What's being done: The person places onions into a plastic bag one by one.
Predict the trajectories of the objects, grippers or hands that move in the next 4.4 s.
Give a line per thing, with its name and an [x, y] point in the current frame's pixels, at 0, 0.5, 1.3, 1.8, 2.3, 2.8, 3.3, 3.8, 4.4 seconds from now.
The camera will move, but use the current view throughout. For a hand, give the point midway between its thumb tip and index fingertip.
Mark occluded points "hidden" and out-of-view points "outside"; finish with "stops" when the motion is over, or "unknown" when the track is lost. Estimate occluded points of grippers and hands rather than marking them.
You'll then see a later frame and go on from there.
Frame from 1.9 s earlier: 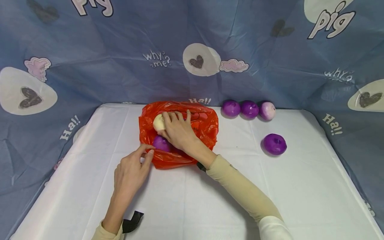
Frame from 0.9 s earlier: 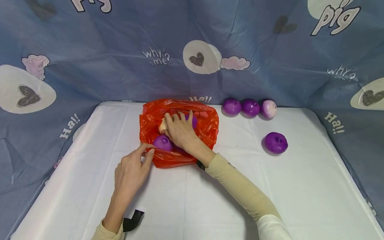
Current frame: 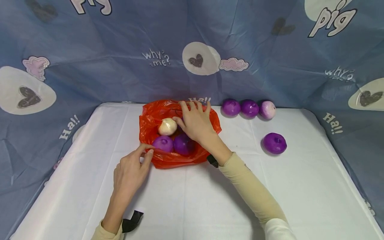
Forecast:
purple onion: [231, 108] [231, 108] [231, 108] [228, 107] [229, 107] [228, 108] [227, 108] [227, 108] [221, 102]
right hand: [173, 111] [191, 103] [218, 102] [223, 103] [224, 105] [223, 107] [223, 107] [224, 108] [218, 101]

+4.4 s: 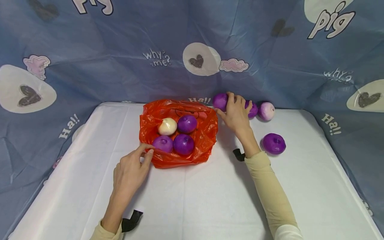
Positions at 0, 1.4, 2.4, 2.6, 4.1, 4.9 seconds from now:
purple onion: [221, 102] [182, 117] [172, 128] [172, 129] [176, 130] [177, 130]
right hand: [218, 102] [179, 117] [169, 129] [169, 130] [175, 126] [206, 103]

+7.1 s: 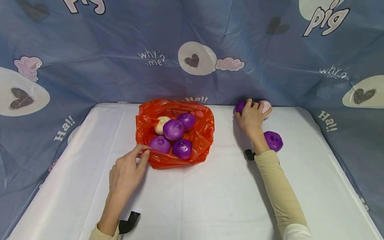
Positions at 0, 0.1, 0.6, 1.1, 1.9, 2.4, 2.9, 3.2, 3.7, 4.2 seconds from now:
purple onion: [242, 107] [242, 107] [241, 108] [240, 109] [220, 99] [196, 107] [189, 119] [191, 122] [194, 126] [194, 129]
right hand: [238, 107] [238, 108] [237, 108] [236, 108] [216, 99] [192, 106] [186, 118] [189, 121] [191, 126] [191, 129]

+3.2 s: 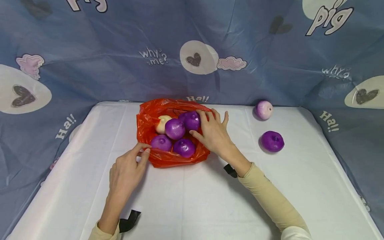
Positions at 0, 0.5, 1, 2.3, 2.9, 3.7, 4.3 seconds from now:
purple onion: [193, 121] [195, 125] stops
right hand: [190, 121] [192, 125] [192, 129] [219, 110] [237, 110] [256, 129] [262, 141]

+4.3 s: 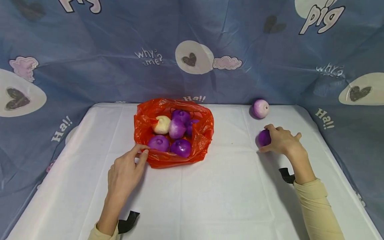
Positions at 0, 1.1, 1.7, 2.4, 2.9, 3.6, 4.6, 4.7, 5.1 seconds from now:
large purple onion: [266, 139] [255, 133] [246, 128] [231, 127] [217, 121] [195, 119] [164, 131] [162, 130] [159, 130]
right hand: [259, 139] [248, 131] [240, 127] [225, 126] [211, 121] [190, 118] [159, 131] [157, 130] [153, 131]

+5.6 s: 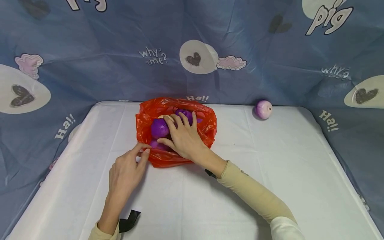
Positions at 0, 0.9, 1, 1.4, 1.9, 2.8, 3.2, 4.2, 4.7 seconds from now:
right hand: [156, 128] [166, 125] [169, 122] [195, 106] [222, 99] [248, 102] [253, 105] stops

